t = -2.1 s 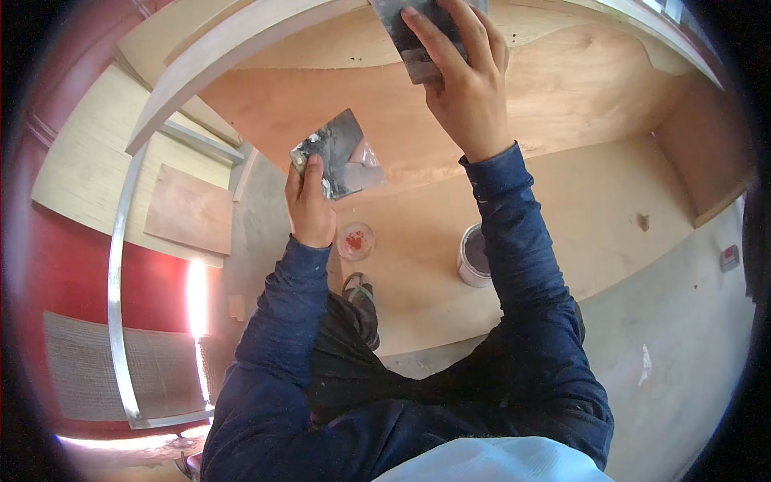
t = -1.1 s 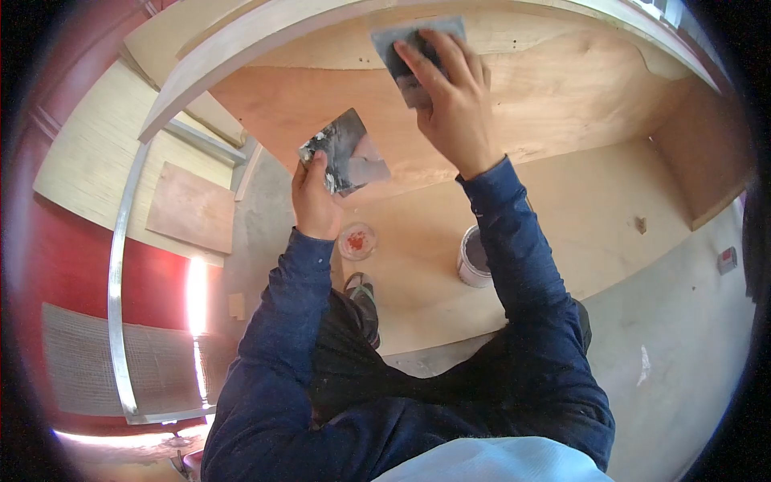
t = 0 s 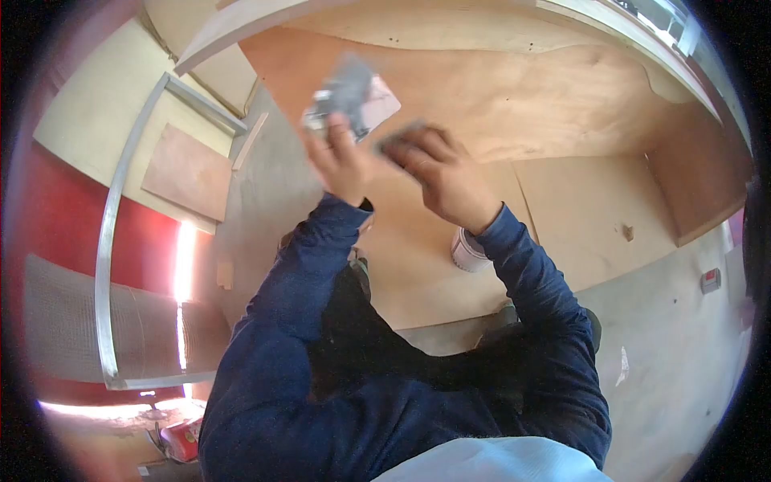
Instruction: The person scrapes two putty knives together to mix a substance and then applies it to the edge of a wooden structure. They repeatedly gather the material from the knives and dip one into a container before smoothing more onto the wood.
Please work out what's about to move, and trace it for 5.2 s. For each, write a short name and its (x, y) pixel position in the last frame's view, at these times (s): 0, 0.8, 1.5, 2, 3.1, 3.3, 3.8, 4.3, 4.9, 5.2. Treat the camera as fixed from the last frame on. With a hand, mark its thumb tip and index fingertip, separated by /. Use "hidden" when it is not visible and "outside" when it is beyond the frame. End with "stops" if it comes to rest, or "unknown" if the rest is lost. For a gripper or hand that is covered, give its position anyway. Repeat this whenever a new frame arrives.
metal putty knife with pink filler: (352, 99) (335, 111) (344, 113) (341, 117) (347, 117) (349, 117) (372, 121) (404, 105) (396, 104) (407, 111)
metal putty knife with dark grip: (404, 145) (448, 28) (441, 37) (441, 28) (420, 27) (420, 31) (407, 133) (467, 138) (560, 69) (582, 47)
left hand: (339, 116)/(334, 108) (312, 116)/(316, 105) (321, 117)/(320, 100) (319, 119)/(320, 106) (324, 118)/(325, 102) (326, 118)/(327, 102) (360, 121)/(367, 110) (388, 114)/(388, 110) (374, 106)/(374, 95) (385, 108)/(386, 98)
right hand: (434, 164)/(402, 141) (443, 35)/(432, 1) (450, 58)/(426, 14) (445, 37)/(436, 1) (430, 43)/(418, 0) (429, 56)/(409, 16) (434, 157)/(413, 129) (493, 161)/(470, 126) (558, 97)/(555, 58) (577, 74)/(578, 35)

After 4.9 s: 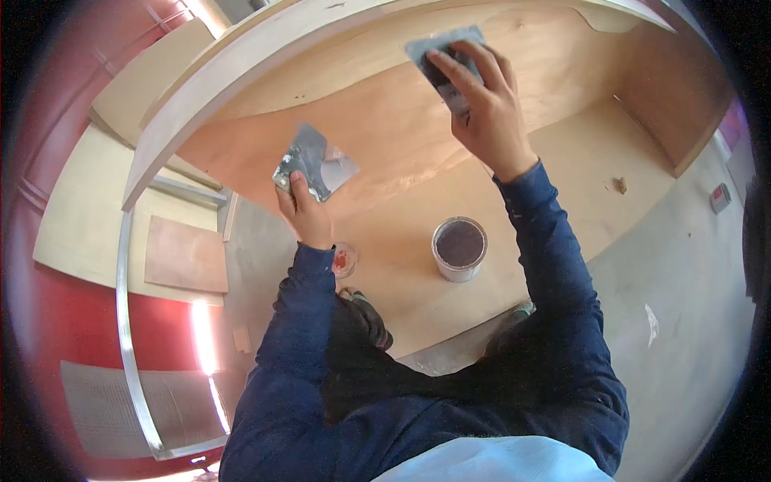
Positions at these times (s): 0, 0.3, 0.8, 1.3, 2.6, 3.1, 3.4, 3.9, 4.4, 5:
metal putty knife with pink filler: (314, 163) (327, 165) (329, 163) (332, 162) (338, 158) (339, 159) (338, 158) (337, 159) (337, 159) (353, 164)
metal putty knife with dark grip: (448, 65) (467, 27) (463, 25) (463, 20) (454, 38) (435, 25) (439, 40) (423, 29) (413, 66) (402, 109)
left hand: (293, 174)/(293, 161) (304, 172)/(305, 160) (306, 169)/(309, 159) (309, 168)/(312, 158) (316, 163)/(319, 154) (317, 162)/(323, 155) (316, 162)/(321, 155) (314, 162)/(321, 154) (317, 162)/(323, 156) (331, 166)/(343, 157)
right hand: (461, 94)/(433, 58) (477, 57)/(452, 16) (469, 53)/(449, 16) (477, 49)/(450, 7) (458, 61)/(440, 26) (443, 56)/(422, 18) (446, 66)/(422, 29) (427, 57)/(408, 21) unknown

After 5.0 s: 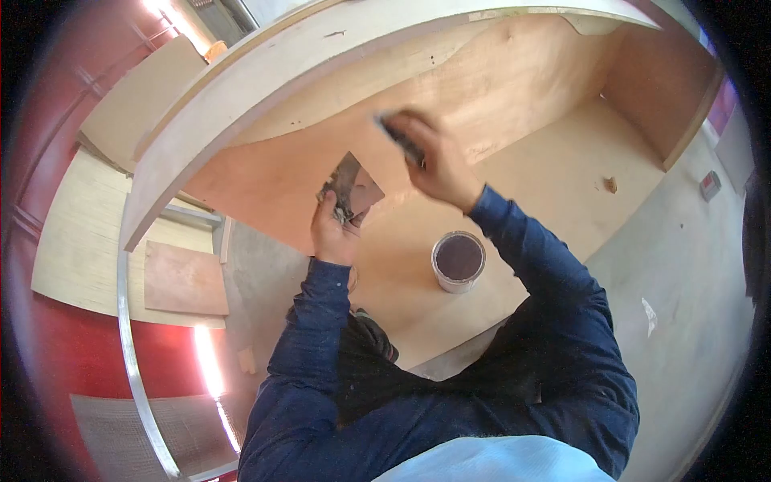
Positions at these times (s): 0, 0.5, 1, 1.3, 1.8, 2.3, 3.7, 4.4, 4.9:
metal putty knife with pink filler: (351, 189) (346, 180) (331, 179) (316, 182) (323, 183) (329, 181) (335, 179) stops
metal putty knife with dark grip: (400, 137) (422, 185) (391, 218) (480, 79) (501, 35) (500, 40) (489, 48) (486, 53) (475, 44)
left hand: (329, 193)/(340, 182) (329, 195)/(331, 185) (330, 203)/(309, 196) (298, 193)/(286, 180) (303, 189)/(300, 176) (309, 187)/(305, 175) (316, 185)/(313, 172) (317, 186)/(313, 174) (320, 188)/(319, 177)
right hand: (414, 152)/(389, 121) (445, 198)/(415, 180) (420, 220)/(386, 210) (493, 105)/(472, 75) (509, 62)/(493, 27) (504, 65)/(492, 34) (490, 73)/(479, 41) (487, 77)/(476, 46) (476, 72)/(464, 43)

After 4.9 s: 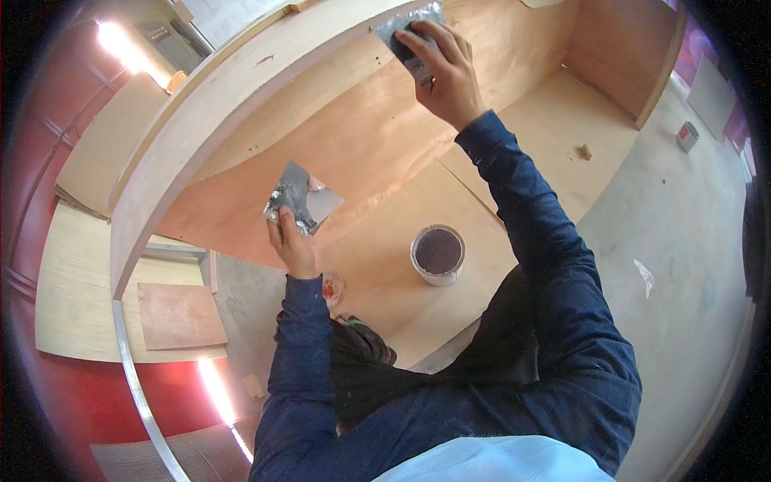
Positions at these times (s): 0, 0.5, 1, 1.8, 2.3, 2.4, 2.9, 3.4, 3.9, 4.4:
metal putty knife with pink filler: (301, 200) (331, 196) (324, 186) (291, 203) (289, 206) (291, 205) (296, 199) stops
metal putty knife with dark grip: (411, 39) (364, 192) (371, 182) (460, 24) (459, 30) (451, 27) (448, 35) (439, 28) (434, 28) (432, 36)
left hand: (285, 208)/(283, 197) (317, 202)/(318, 187) (309, 204)/(305, 196) (273, 211)/(264, 200) (272, 213)/(261, 201) (274, 213)/(263, 200) (278, 207)/(275, 196) stops
right hand: (418, 67)/(398, 41) (396, 212)/(368, 197) (403, 199)/(371, 188) (463, 26)/(456, 16) (464, 45)/(450, 24) (455, 29)/(443, 19) (460, 54)/(443, 26) (444, 37)/(429, 21) (439, 32)/(426, 21) (443, 58)/(424, 29)

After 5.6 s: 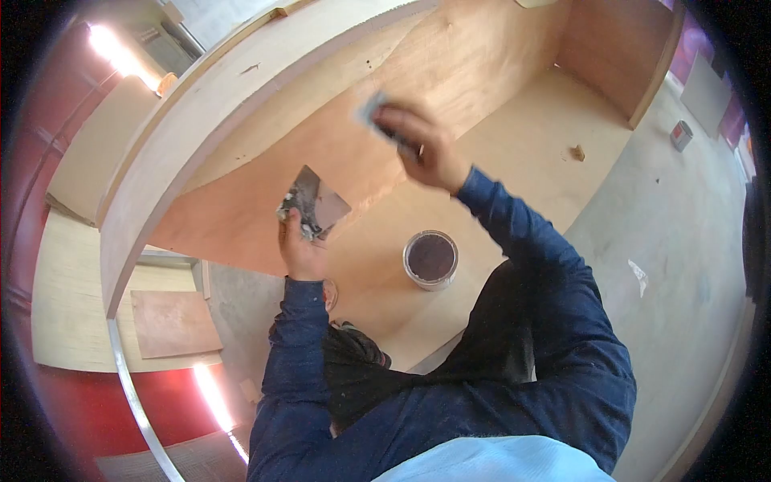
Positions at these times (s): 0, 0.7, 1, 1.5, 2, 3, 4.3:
metal putty knife with pink filler: (313, 202) (309, 205) (308, 207) (310, 199) (400, 222) (299, 190) (318, 193)
metal putty knife with dark grip: (387, 122) (504, 12) outside (417, 33) (436, 160) (429, 123) (506, 15)
left hand: (293, 211)/(296, 197) (289, 214)/(290, 196) (288, 215)/(292, 200) (285, 207)/(287, 192) (383, 210)/(398, 196) (279, 199)/(273, 184) (301, 198)/(301, 186)
right hand: (407, 137)/(376, 118) (510, 19)/(493, 1) outside (430, 49)/(398, 21) (455, 151)/(438, 137) (451, 133)/(417, 116) (514, 26)/outside

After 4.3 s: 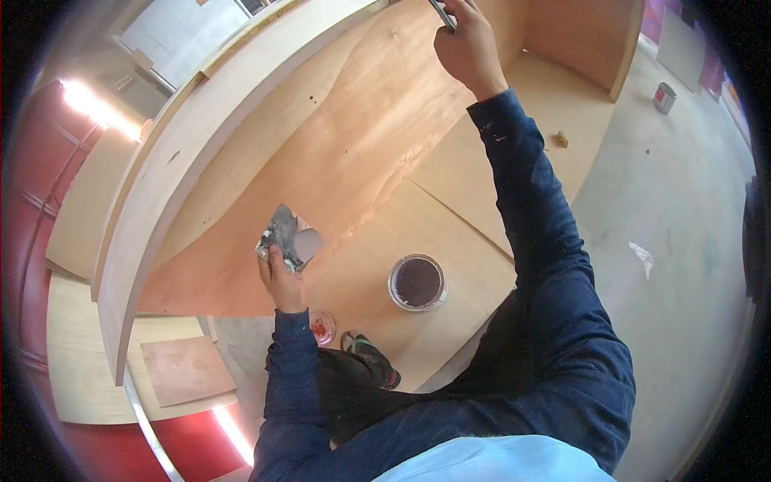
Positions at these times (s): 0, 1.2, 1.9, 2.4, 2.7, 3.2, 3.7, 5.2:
metal putty knife with pink filler: (289, 239) (295, 236) (293, 237) (292, 237) (292, 238) (312, 236) (302, 249) (311, 242)
metal putty knife with dark grip: (442, 13) (418, 23) (403, 27) (407, 32) (393, 29) (340, 243) (476, 5) (362, 136)
left hand: (273, 247)/(272, 234) (281, 247)/(276, 235) (278, 248)/(274, 237) (277, 245)/(274, 231) (276, 246)/(270, 233) (302, 242)/(309, 224) (283, 257)/(282, 238) (289, 248)/(293, 227)
right hand: (454, 24)/outside (420, 20)/(417, 10) (410, 25)/(399, 9) (427, 52)/(394, 22) (398, 33)/(378, 19) (360, 257)/(325, 248) (497, 30)/(465, 7) (373, 141)/(330, 129)

